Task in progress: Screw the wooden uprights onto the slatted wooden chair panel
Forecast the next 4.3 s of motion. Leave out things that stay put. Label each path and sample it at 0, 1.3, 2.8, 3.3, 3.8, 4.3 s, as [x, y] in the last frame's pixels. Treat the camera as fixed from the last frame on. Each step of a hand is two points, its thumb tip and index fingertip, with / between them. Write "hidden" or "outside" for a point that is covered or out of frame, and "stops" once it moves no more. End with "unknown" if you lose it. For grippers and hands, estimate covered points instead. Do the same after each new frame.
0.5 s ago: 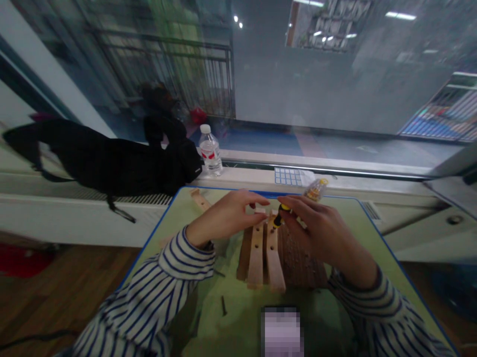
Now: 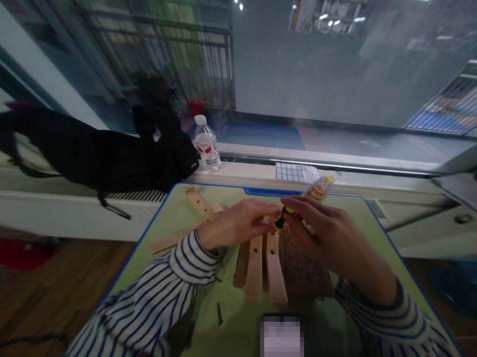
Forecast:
left hand: [277, 230]/[282, 225] [274, 219]/[283, 223] stops
right hand: [291, 220]/[279, 205] [293, 224]/[277, 201] [292, 222]/[283, 207] [284, 219]/[278, 209] stops

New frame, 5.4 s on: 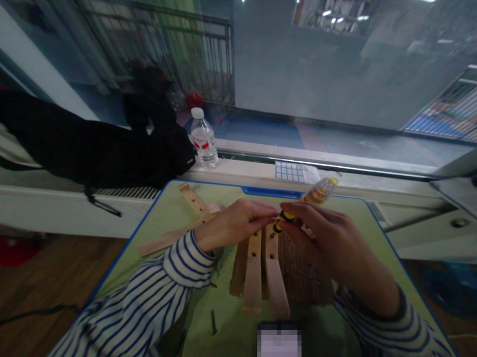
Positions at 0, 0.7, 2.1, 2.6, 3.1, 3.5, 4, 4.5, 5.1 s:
left hand: [277, 221]/[280, 230] [277, 221]/[278, 231] [278, 221]/[273, 233] [278, 220]/[272, 232] [277, 221]/[277, 231] [277, 221]/[285, 225] [282, 231]/[278, 225] stops

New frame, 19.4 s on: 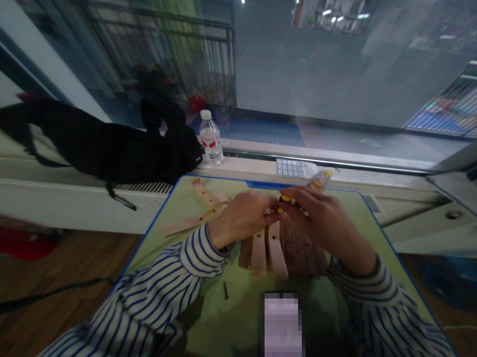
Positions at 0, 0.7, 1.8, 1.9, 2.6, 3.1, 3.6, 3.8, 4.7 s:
left hand: [281, 216]/[275, 212] [284, 215]/[282, 208] [281, 215]/[278, 211] [282, 215]/[278, 211] [283, 215]/[279, 211] [282, 215]/[282, 209] [282, 215]/[279, 211] [280, 214]/[281, 210] [279, 205]/[285, 197]

